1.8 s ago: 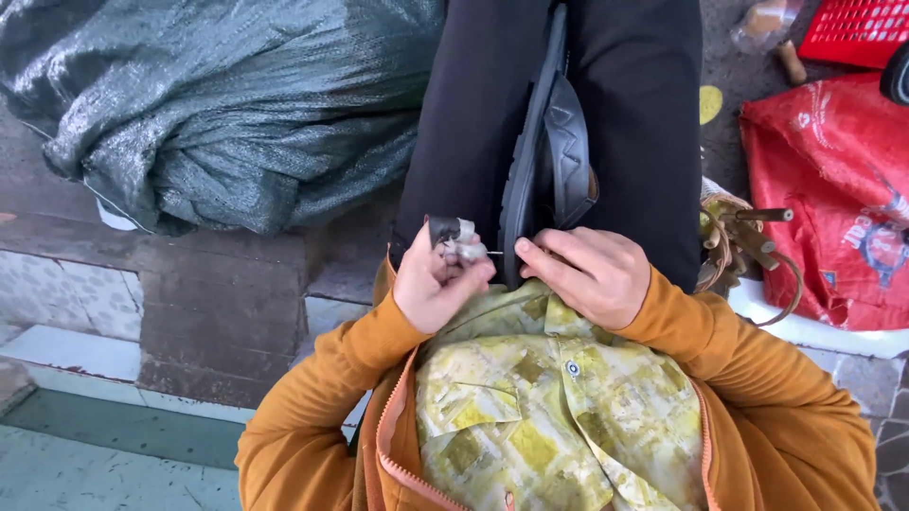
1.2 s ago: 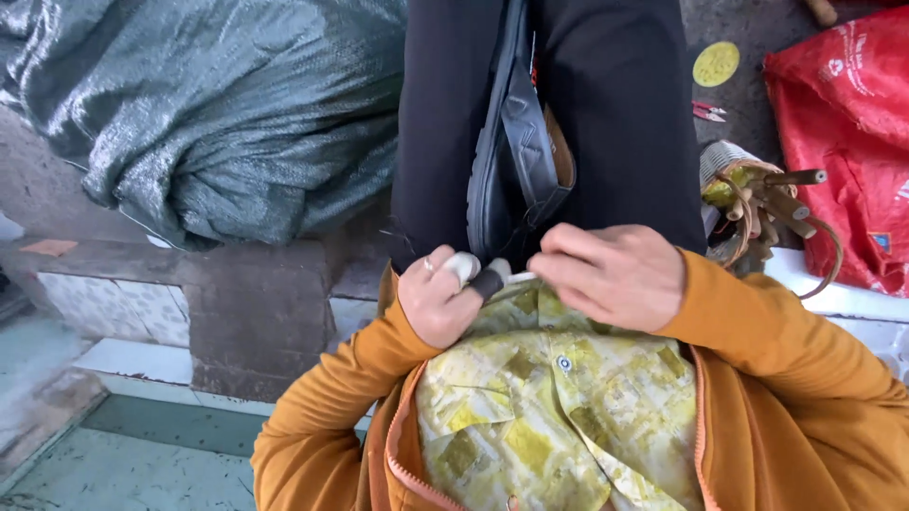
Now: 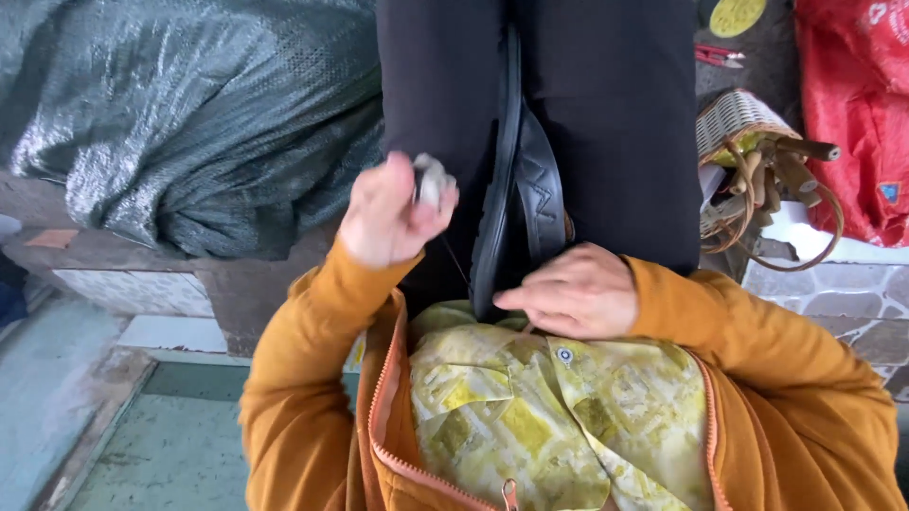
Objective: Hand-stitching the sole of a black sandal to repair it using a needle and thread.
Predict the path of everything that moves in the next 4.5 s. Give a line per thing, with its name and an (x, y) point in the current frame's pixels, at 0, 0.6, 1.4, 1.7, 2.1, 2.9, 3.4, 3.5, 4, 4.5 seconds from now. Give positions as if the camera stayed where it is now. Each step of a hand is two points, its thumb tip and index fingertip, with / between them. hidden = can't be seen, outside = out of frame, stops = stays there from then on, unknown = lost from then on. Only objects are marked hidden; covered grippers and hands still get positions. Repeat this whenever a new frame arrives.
black flip-flop sandal: (520, 177) (499, 197) (524, 262) stops
red thread snips: (717, 55) (717, 55) (704, 52) (708, 47) (722, 51) (698, 50) (729, 77) (754, 76) (535, 200) (444, 206)
wooden-handled stitching awl: (530, 325) (736, 249) hidden hidden hidden hidden hidden hidden hidden (469, 228)
left hand: (394, 175)/(417, 202) (508, 326)/(469, 261) (445, 254)/(437, 239) (380, 240)/(387, 212) (350, 253)/(371, 221) (358, 269)/(398, 264) (298, 252)/(342, 246) (298, 257)/(346, 238) (329, 297)/(362, 260) (293, 314)/(342, 296)
right hand: (533, 315)/(502, 314) (703, 233)/(708, 200) (678, 68)/(708, 32) (681, 50)/(697, 40) (701, 75)/(712, 72) (659, 76)/(676, 60) (709, 84)/(746, 68) (741, 90)/(774, 70) (553, 216)/(524, 201) (434, 220)/(415, 205)

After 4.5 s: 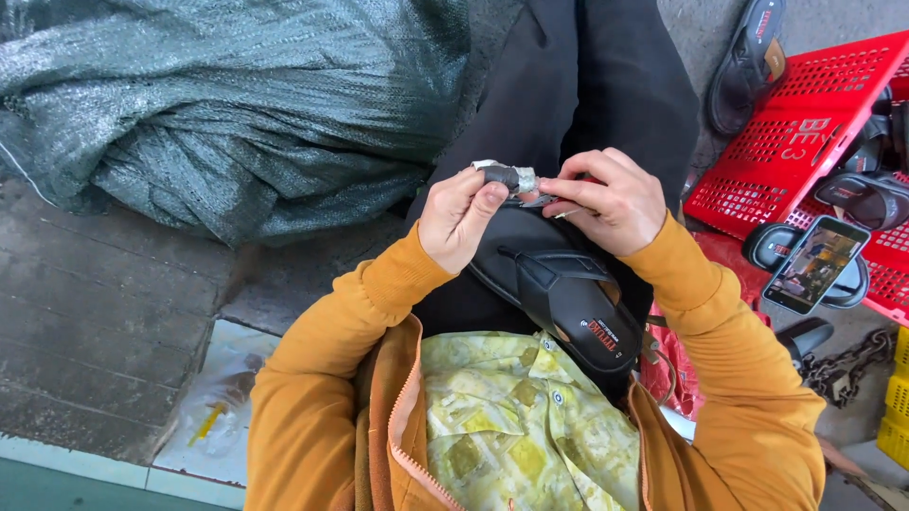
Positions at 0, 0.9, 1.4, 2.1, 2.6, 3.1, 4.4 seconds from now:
black flip-flop sandal: (557, 288) (557, 288) (531, 262) (497, 238) (517, 218) (500, 215) (568, 229)
red thread snips: (545, 200) (543, 205) (623, 330) (568, 370) (591, 295) (573, 286) (702, 352)
wooden-handled stitching awl: (579, 212) (571, 214) hidden hidden hidden (574, 301) (704, 377)
left hand: (503, 177)/(529, 190) (501, 177)/(527, 182) (531, 90)/(514, 30) (418, 307)/(424, 237) (484, 346)/(492, 354) (474, 317)/(463, 293) (606, 341)/(592, 324)
right hand: (545, 202)/(542, 182) (542, 204)/(543, 190) (592, 334)/(599, 293) (567, 354)/(571, 344) (561, 295)/(574, 298) (547, 288)/(552, 282) (669, 347)/(707, 320)

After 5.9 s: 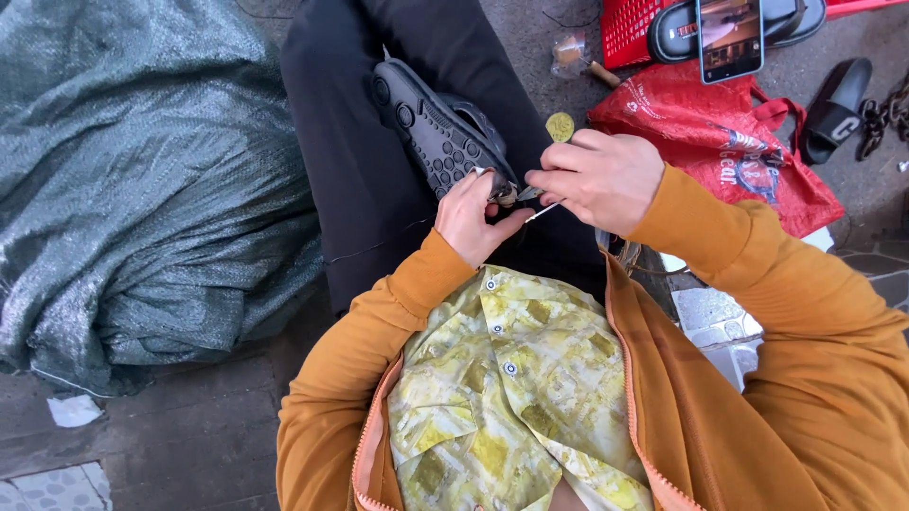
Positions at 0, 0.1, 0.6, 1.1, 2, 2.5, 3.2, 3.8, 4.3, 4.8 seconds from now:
black flip-flop sandal: (445, 138) (446, 135) (440, 150) (343, 180) (459, 192) (485, 175) (483, 178) (483, 186) (598, 119) outside
red thread snips: (531, 193) (531, 194) (563, 167) (553, 158) (596, 120) (609, 116) (605, 118) (604, 130) (744, 133) (737, 15)
wooden-handled stitching awl: (554, 206) (552, 208) (587, 189) (572, 182) (587, 196) (608, 179) (603, 177) (607, 184) (768, 148) (627, 167)
left hand: (531, 215)/(500, 201) (532, 215)/(500, 201) (497, 244)/(441, 198) (284, 270)/(236, 234) (302, 208)/(336, 174) (333, 198)/(369, 168) (353, 205)/(361, 176) (350, 205)/(359, 176) (438, 140)/(420, 102) (514, 162)/(517, 129)
right hand: (529, 200)/(535, 182) (528, 201)/(536, 184) (538, 198)/(550, 156) (534, 170)/(542, 166) (588, 160)/(578, 137) (605, 132)/(598, 135) (603, 137)/(591, 142) (591, 155)/(581, 143) (718, 201)/(708, 133) outside/(715, 11)

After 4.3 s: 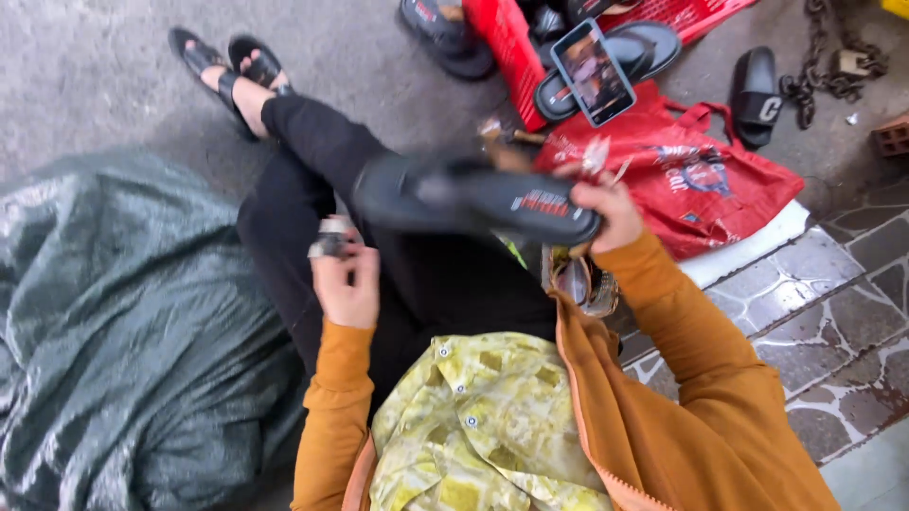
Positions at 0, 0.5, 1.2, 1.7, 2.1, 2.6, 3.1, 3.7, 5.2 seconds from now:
black flip-flop sandal: (476, 199) outside hidden hidden hidden hidden hidden hidden hidden
red thread snips: (589, 176) (562, 88) (518, 209) (520, 222) (521, 232) stops
wooden-handled stitching awl: (614, 182) (550, 215) (512, 234) (527, 228) hidden hidden hidden hidden hidden
black thread: hidden hidden hidden hidden (395, 208) (400, 206) (434, 223) (408, 249) hidden
left hand: (363, 250)/(338, 227) (425, 250)/(417, 224) (524, 203)/(536, 157) (526, 208)/(526, 176) (458, 212)/(448, 204) (467, 220)/(461, 210) (461, 221)/(453, 204) (434, 278)/(429, 262) (390, 301)/(358, 271)
right hand: (593, 234)/(566, 183) (561, 55)/(546, 89) (507, 216)/(514, 213) (511, 228)/(534, 217) (531, 234)/(524, 228) (528, 240)/(530, 245) (521, 237)/(518, 242) (522, 238)/(516, 237) (532, 212)/(527, 190)

